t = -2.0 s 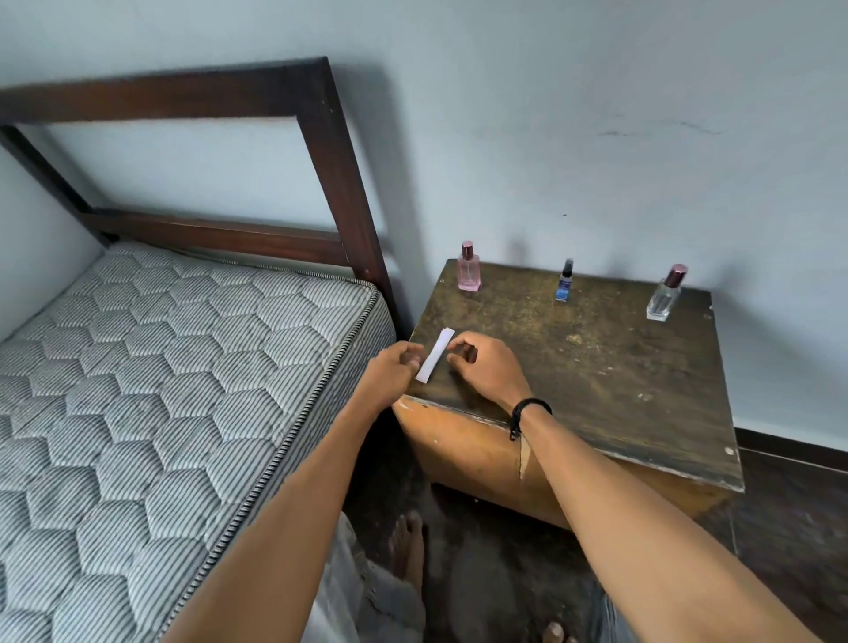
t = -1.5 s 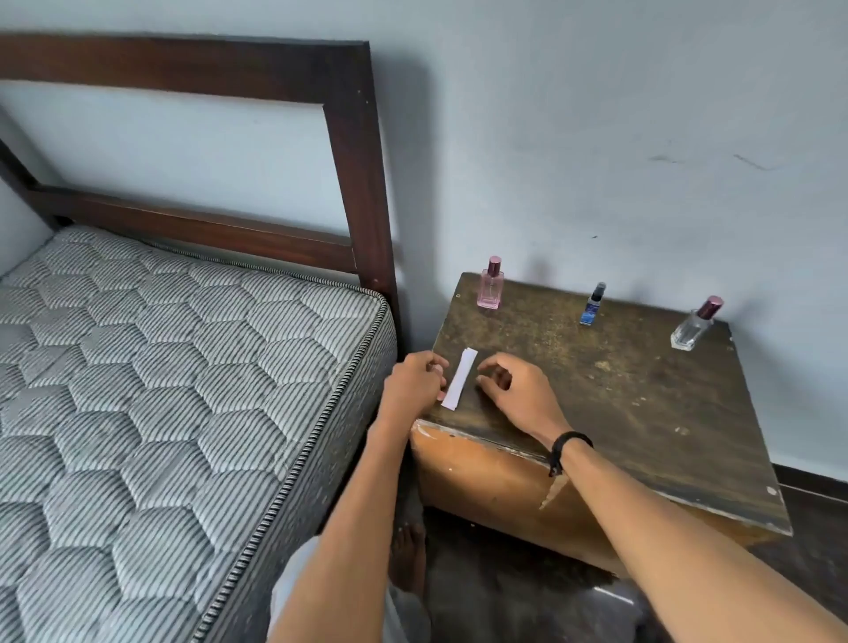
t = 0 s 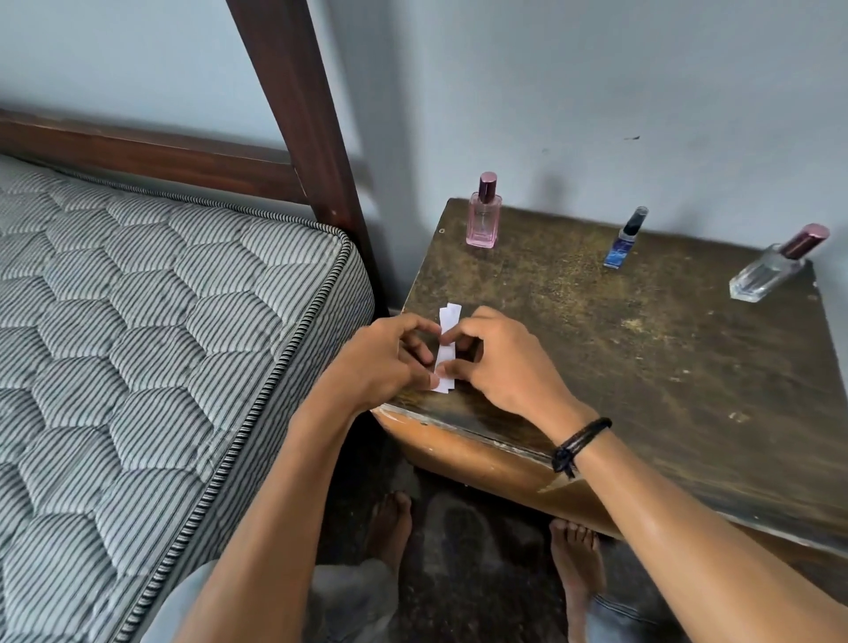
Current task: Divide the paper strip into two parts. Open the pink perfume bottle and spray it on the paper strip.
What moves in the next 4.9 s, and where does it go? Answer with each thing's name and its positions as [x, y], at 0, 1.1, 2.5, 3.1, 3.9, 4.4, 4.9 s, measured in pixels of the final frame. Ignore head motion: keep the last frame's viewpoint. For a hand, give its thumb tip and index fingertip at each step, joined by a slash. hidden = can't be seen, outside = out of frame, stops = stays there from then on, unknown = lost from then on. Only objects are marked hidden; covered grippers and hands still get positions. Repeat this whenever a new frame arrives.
white paper strip: [447, 349] [508, 325] [555, 326] [568, 334] stops
pink perfume bottle: [484, 220] [484, 220] [484, 220] [484, 220] [485, 230] [520, 276] [533, 268]
metallic pink perfume cap: [488, 186] [488, 186] [488, 186] [488, 186] [490, 200] [520, 236] [514, 221]
left hand: [434, 388]/[441, 338] [482, 289]/[498, 320] [518, 295]/[519, 285] [482, 245]/[460, 216] [520, 234]/[502, 216] [556, 282]/[530, 255] [539, 251]/[538, 258]
right hand: [434, 366]/[440, 340] [507, 334]/[489, 303] [559, 356]/[559, 339] [566, 316]/[570, 314] [570, 300]/[574, 300] [576, 289]/[560, 275] [541, 284]/[548, 259]

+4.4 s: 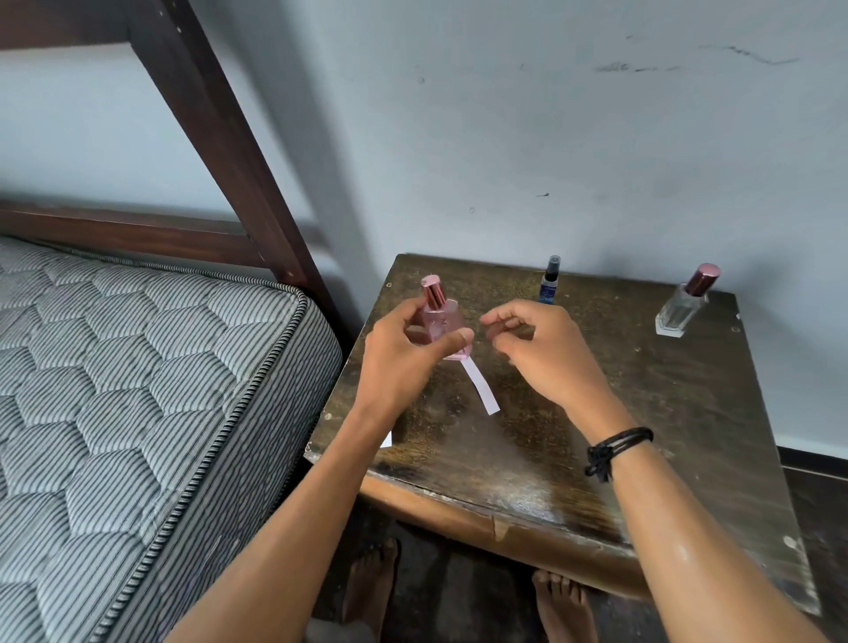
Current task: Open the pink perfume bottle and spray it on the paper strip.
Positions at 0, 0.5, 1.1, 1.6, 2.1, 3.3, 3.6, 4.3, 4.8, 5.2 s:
white paper strip: [480, 382] [480, 382] [480, 382] [480, 382] [480, 382] [480, 382] [474, 380] [473, 382] [467, 382] [451, 372]
pink perfume bottle: [445, 326] [452, 319] [457, 353] [484, 335] [497, 308] [530, 286] [518, 298] [502, 325] [512, 350] [491, 364]
metallic pink perfume cap: [433, 292] [421, 280] [422, 305] [394, 312] [396, 326] stops
left hand: [470, 332]/[449, 307] [447, 304]/[455, 310] [429, 302]/[437, 292] [407, 312]/[408, 297] [402, 332]/[412, 313] [472, 358]/[468, 334] [472, 366]/[460, 330] [469, 367]/[462, 360] [455, 361]/[460, 352] [439, 349]/[447, 341]
right hand: [496, 336]/[477, 324] [452, 335]/[458, 311] [451, 329]/[452, 340] [487, 309]/[471, 310] [512, 295]/[485, 282] [545, 280]/[517, 261] [523, 286]/[519, 269] [496, 307]/[493, 264] [481, 350]/[478, 302] [468, 383]/[457, 334]

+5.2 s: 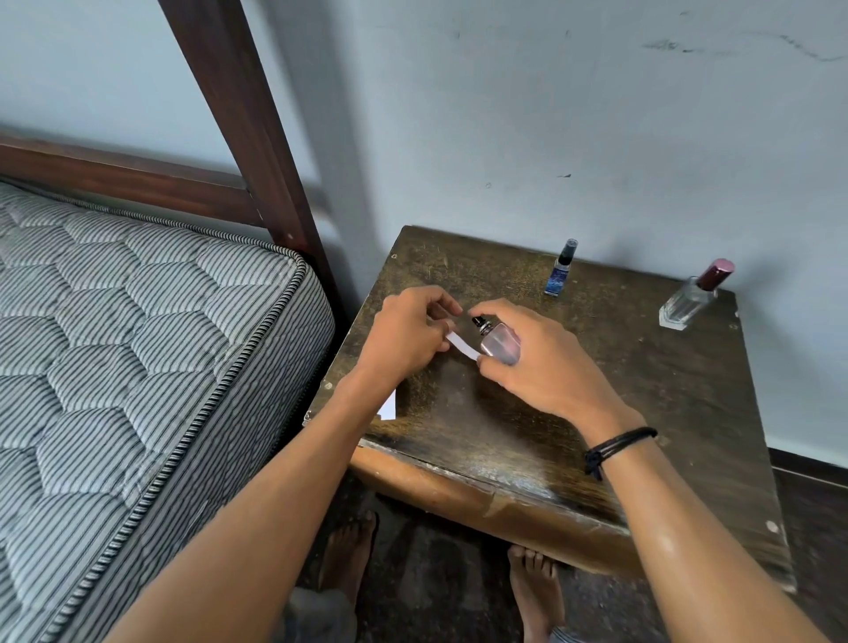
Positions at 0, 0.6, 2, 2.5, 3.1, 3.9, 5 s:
white paper strip: [465, 347] [461, 340] [456, 350] [458, 353] [445, 354] [457, 361] [457, 361]
pink perfume bottle: [500, 343] [492, 345] [481, 356] [492, 349] [512, 328] [520, 327] [500, 328]
metallic pink perfume cap: [412, 300] [412, 300] [412, 300] [412, 300] [412, 300] [412, 300] [461, 293]
left hand: [447, 325]/[456, 317] [450, 306]/[453, 300] [449, 308]/[453, 302] [447, 306]/[451, 301] [444, 307]/[447, 299] [421, 295]/[426, 280] [452, 303]/[458, 280]
right hand: [476, 361]/[469, 310] [465, 354]/[464, 316] [458, 358]/[459, 324] [465, 347]/[468, 317] [483, 323]/[484, 293] [495, 295]/[514, 279] [467, 320]/[485, 300]

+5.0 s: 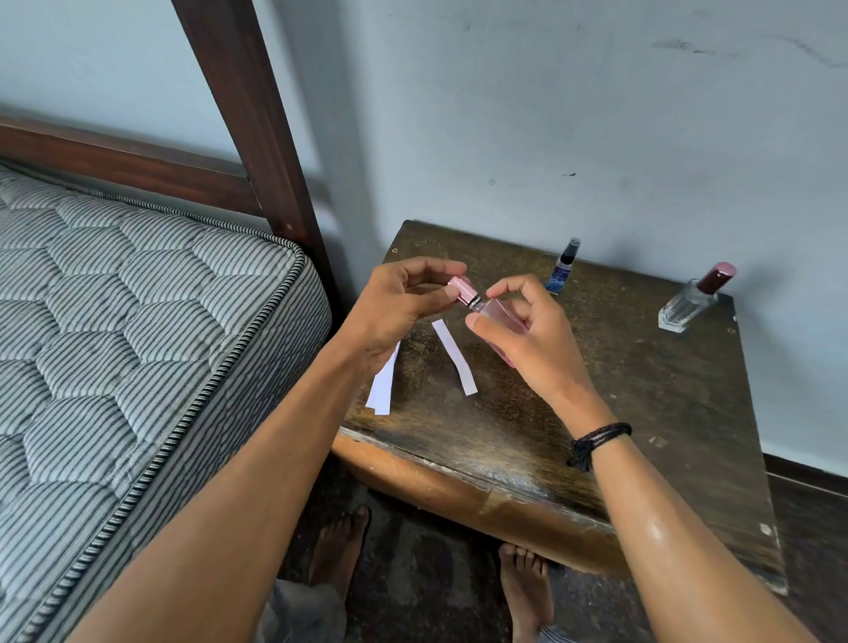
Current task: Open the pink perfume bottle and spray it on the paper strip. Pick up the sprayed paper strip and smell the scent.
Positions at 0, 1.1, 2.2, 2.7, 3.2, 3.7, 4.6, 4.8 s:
white paper strip: [457, 357] [457, 357] [461, 352] [450, 342] [456, 331] [482, 299] [527, 240] [542, 235]
metallic pink perfume cap: [462, 289] [499, 275] [509, 289] [513, 290] [528, 302] stops
left hand: [453, 299]/[459, 276] [421, 290]/[427, 274] [442, 316]/[444, 312] [443, 297]/[447, 288] [446, 293]/[453, 279] [487, 266]/[483, 179] [498, 310]/[517, 294] [496, 303]/[512, 277]
right hand: [468, 315]/[487, 297] [488, 304]/[504, 272] [502, 330]/[502, 286] [502, 331]/[498, 285] [532, 353]/[517, 281] [501, 253]/[510, 228] [587, 190]/[595, 168] [598, 186]/[610, 158]

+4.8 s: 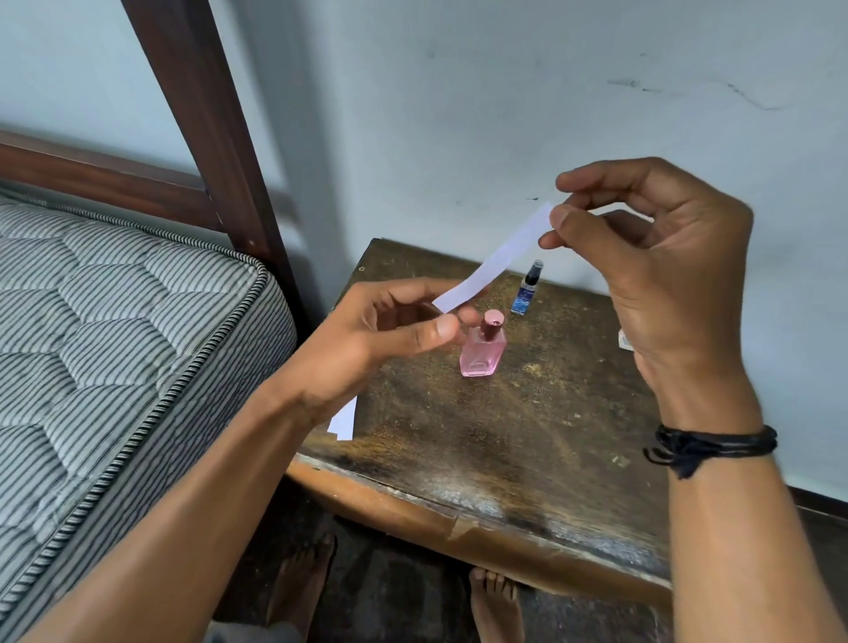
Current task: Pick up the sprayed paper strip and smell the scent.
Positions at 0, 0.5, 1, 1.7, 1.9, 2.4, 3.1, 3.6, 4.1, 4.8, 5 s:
white paper strip: [501, 260] [517, 261] [520, 262] [517, 263] [515, 263] [522, 260] [502, 284] [510, 267] [500, 272] [498, 276] [493, 282]
left hand: [458, 326]/[475, 300] [462, 318]/[467, 328] [460, 315]/[472, 326] [463, 312]/[475, 323] [464, 312]/[475, 322] [461, 314]/[473, 322] [464, 313]/[473, 321] [455, 315]/[469, 320] [455, 314]/[468, 322] [449, 325]/[459, 324] [450, 332]/[460, 328]
right hand: [555, 212]/[566, 186] [567, 206]/[585, 171] [574, 204]/[592, 178] [560, 203]/[588, 166] [551, 207]/[581, 169] [563, 203]/[606, 162] [526, 239]/[560, 194] [547, 215]/[586, 181] [534, 219]/[575, 185] [536, 219]/[572, 193] [528, 227]/[559, 200]

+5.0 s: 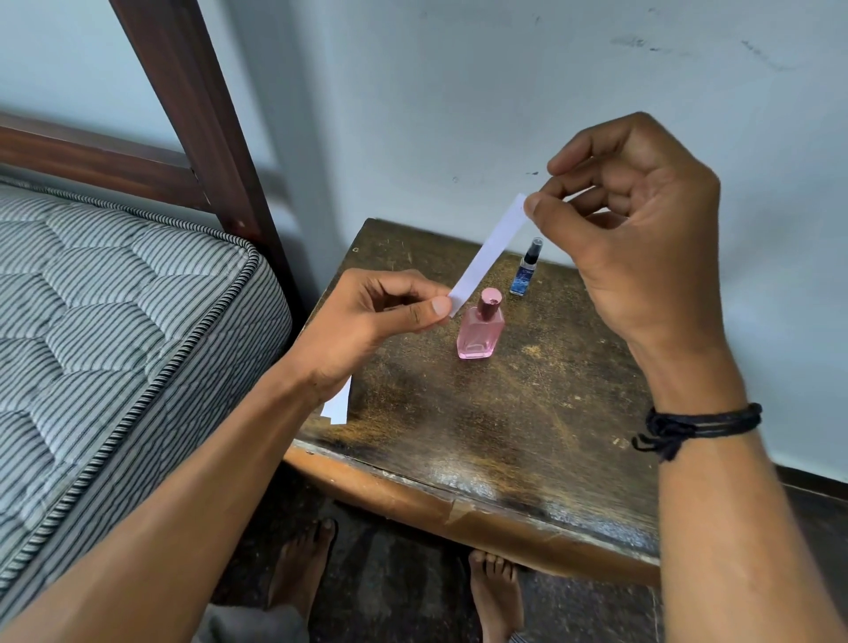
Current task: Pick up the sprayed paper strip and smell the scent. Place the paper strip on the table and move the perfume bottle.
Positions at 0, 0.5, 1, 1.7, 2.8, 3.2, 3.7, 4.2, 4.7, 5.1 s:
white paper strip: [489, 253] [442, 285] [401, 289] [399, 279] [375, 267] [374, 292] [389, 284] stops
pink perfume bottle: [480, 334] [480, 334] [480, 334] [479, 336] [520, 336] stops
metallic pink perfume cap: [489, 302] [489, 302] [489, 302] [492, 307] [541, 309] stops
left hand: [445, 311]/[456, 306] [421, 323]/[420, 330] [389, 307]/[390, 315] [389, 298]/[391, 305] [364, 285]/[371, 297] [359, 304]/[361, 318] [365, 299]/[364, 317] [368, 304]/[373, 291] [381, 316]/[381, 294] [381, 316]/[380, 295]
right hand: [527, 196]/[560, 164] [464, 245]/[474, 223] [490, 246]/[499, 231] [479, 343]/[482, 300] [412, 310]/[386, 339] [388, 292]/[381, 297] [410, 268]/[411, 255] [405, 255]/[402, 245] [403, 253]/[405, 249] [407, 248]/[404, 250]

